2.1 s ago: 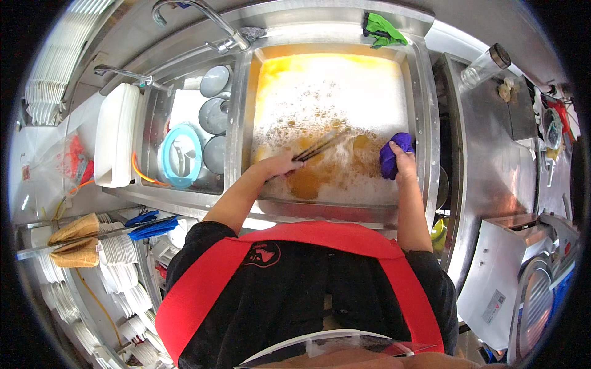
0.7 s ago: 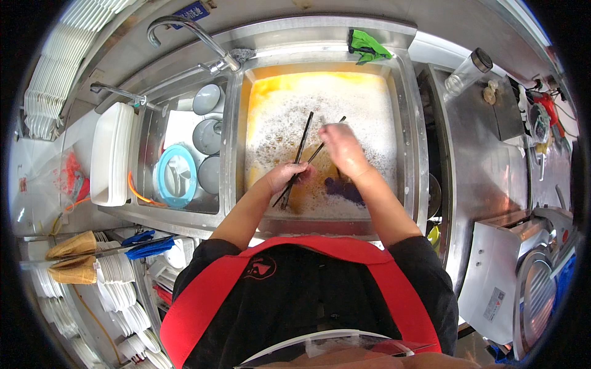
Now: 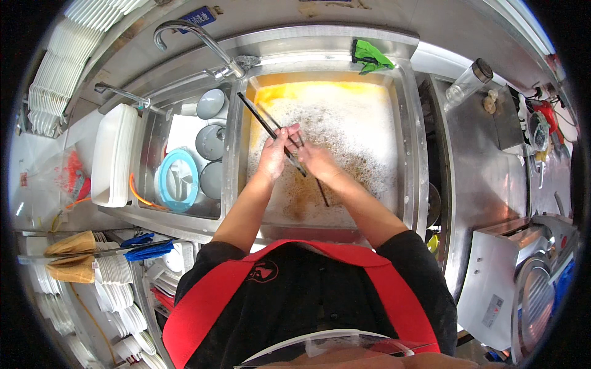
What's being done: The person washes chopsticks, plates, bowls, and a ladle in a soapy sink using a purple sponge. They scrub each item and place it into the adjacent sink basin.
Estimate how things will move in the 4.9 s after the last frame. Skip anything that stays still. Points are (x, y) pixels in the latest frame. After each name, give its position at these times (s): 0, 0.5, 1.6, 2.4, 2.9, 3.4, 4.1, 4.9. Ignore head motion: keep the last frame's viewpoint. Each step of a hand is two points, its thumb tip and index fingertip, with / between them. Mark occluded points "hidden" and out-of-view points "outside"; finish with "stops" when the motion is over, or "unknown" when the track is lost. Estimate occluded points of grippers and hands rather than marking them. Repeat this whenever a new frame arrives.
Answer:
bunch of black chopsticks: (277, 139) (275, 143) (318, 150) (314, 136) (352, 152) (301, 153) (306, 155) (294, 153)
left hand: (280, 130)/(289, 125) (280, 138)/(281, 142) (313, 163)/(311, 162) (303, 154)/(305, 152) (271, 145)/(281, 144) (292, 149)/(308, 146) (292, 153)/(307, 155) (278, 131)/(290, 134)
right hand: (304, 148)/(309, 152) (343, 119)/(358, 103) (342, 159)/(346, 159) (290, 129)/(294, 124) (310, 146)/(315, 144) (293, 143)/(301, 141) (305, 147)/(305, 150) (304, 168)/(302, 158)

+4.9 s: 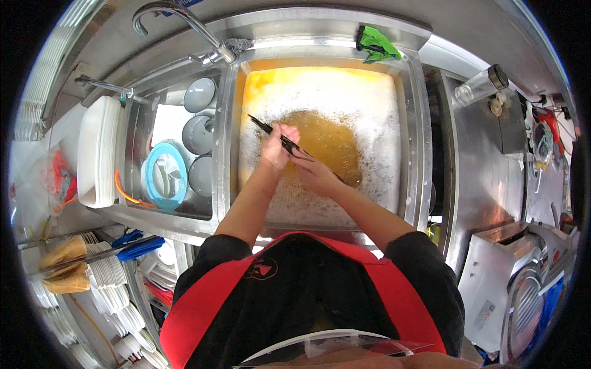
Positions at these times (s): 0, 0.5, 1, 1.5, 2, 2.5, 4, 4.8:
bunch of black chopsticks: (288, 144) (287, 140) (317, 134) (218, 156) (202, 162) stops
purple cleaning cloth: hidden hidden hidden hidden hidden (335, 205) (318, 186) (303, 167)
small white bowl: hidden hidden hidden hidden hidden hidden (327, 166) (306, 151)
left hand: (273, 123)/(286, 126) (277, 120)/(285, 131) (318, 161)/(317, 173) (227, 175)/(224, 183) (270, 160)/(266, 140) (305, 165)/(299, 161) (309, 156)/(312, 150) (304, 158)/(309, 158)
right hand: (301, 163)/(298, 152) (330, 159)/(318, 159) (328, 151)/(318, 154) (409, 132)/(399, 136) (329, 203)/(336, 186) (342, 210)/(341, 203) (306, 168)/(302, 166) (305, 178)/(304, 164)

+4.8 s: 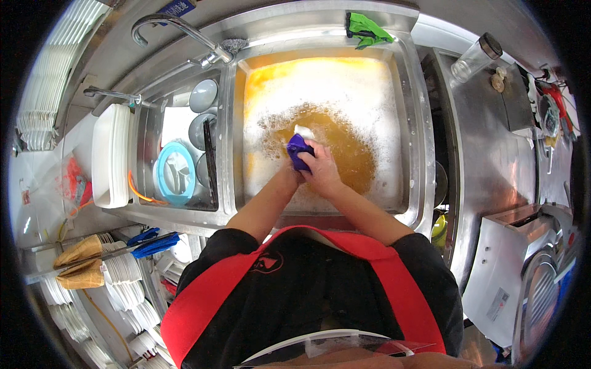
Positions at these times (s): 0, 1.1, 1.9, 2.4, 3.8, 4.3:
purple cleaning cloth: (299, 152) (371, 150) (367, 174) (358, 177) (299, 154) (307, 157)
small white bowl: (303, 137) (192, 152) (184, 177) stops
round white plate: hidden hidden hidden (302, 152) (303, 135) (318, 151)
left hand: (307, 148)/(313, 148) (194, 157)/(186, 153) (307, 170)/(307, 164) (313, 160)/(313, 134) (285, 134)/(292, 134) (295, 141)/(297, 137)
right hand: (306, 165)/(303, 152) (366, 136)/(379, 130) (360, 158)/(366, 160) (361, 167)/(359, 159) (303, 157)/(300, 143) (302, 156)/(300, 142)

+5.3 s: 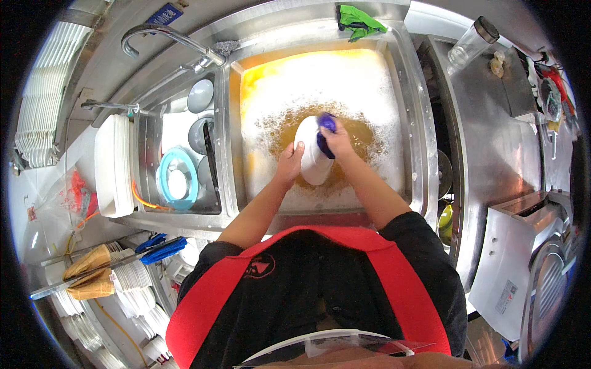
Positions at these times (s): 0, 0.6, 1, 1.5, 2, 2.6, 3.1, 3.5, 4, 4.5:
purple cleaning cloth: (326, 135) (301, 136) (351, 160) (369, 153) (370, 152) (358, 150) (292, 147) (316, 128) (330, 133) (349, 148)
round white plate: (313, 150) (302, 138) (279, 125) (182, 141) (172, 136) stops
white perforated plate: hidden hidden hidden hidden hidden hidden (312, 140) (324, 153) (303, 138) (317, 153)
left hand: (297, 141)/(304, 142) (282, 134)/(289, 135) (265, 143)/(258, 140) (184, 146)/(181, 141) (294, 153)/(288, 151) (302, 165)/(301, 167) (287, 142)/(292, 137) (299, 151)/(303, 147) (281, 145)/(283, 140) (304, 172)/(313, 158)
right hand: (321, 130)/(325, 121) (304, 153)/(302, 134) (359, 164)/(349, 151) (373, 160)/(371, 144) (369, 158)/(373, 143) (357, 155)/(361, 140) (291, 155)/(295, 139) (312, 128)/(317, 114) (329, 141)/(330, 127) (344, 140)/(346, 138)

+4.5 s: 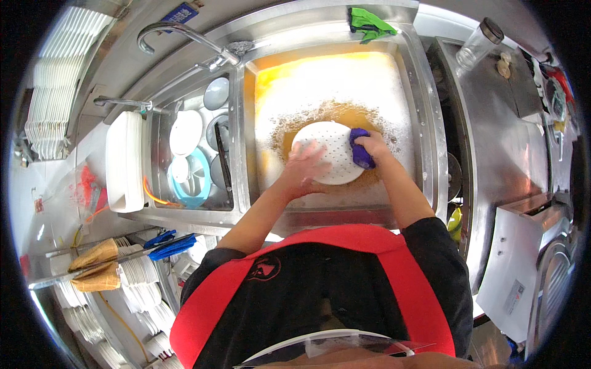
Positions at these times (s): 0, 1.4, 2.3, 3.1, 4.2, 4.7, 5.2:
purple cleaning cloth: (361, 149) (347, 127) (289, 129) (352, 125) (354, 122) (315, 119) (331, 112)
white perforated plate: (329, 153) (317, 133) (311, 131) (311, 134) (307, 120) (315, 134) (293, 119)
left hand: (317, 171)/(326, 156) (314, 149)/(312, 137) (299, 144)/(298, 134) (287, 151)/(290, 136) (285, 140)/(287, 124) (303, 144)/(303, 134) (280, 129)/(280, 119)
right hand: (356, 140)/(357, 138) (340, 115)/(350, 109) (285, 151)/(289, 133) (348, 101)/(346, 103) (353, 99)/(350, 100) (301, 131)/(309, 114) (315, 125)/(328, 112)

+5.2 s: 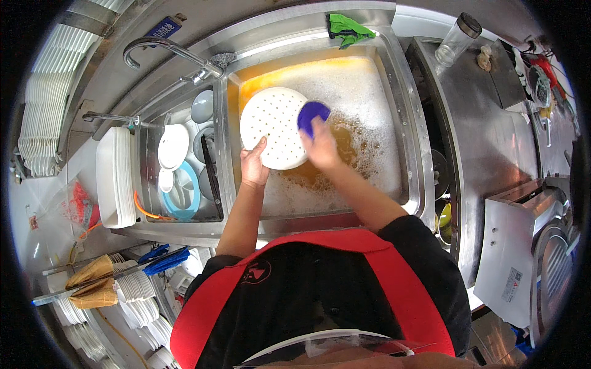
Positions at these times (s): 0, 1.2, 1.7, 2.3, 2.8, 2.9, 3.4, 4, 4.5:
purple cleaning cloth: (313, 119) (408, 177) (405, 181) (409, 180) (410, 182) (408, 182) (406, 187) (408, 198) (408, 195)
white perforated plate: (277, 128) (303, 147) (272, 155) (199, 170) (177, 193) stops
left hand: (264, 138)/(263, 129) (296, 155)/(291, 153) (252, 165)/(250, 154) (198, 195)/(191, 189) (250, 173)/(243, 159) (273, 170)/(266, 154) (265, 136)/(248, 126) (301, 126)/(294, 121) (353, 173)/(352, 169)
right hand: (299, 133)/(311, 119) (404, 184)/(414, 171) (397, 191)/(410, 179) (404, 187)/(416, 179) (402, 189)/(415, 181) (400, 190)/(413, 180) (398, 197)/(410, 187) (398, 212)/(411, 200) (397, 207)/(411, 195)

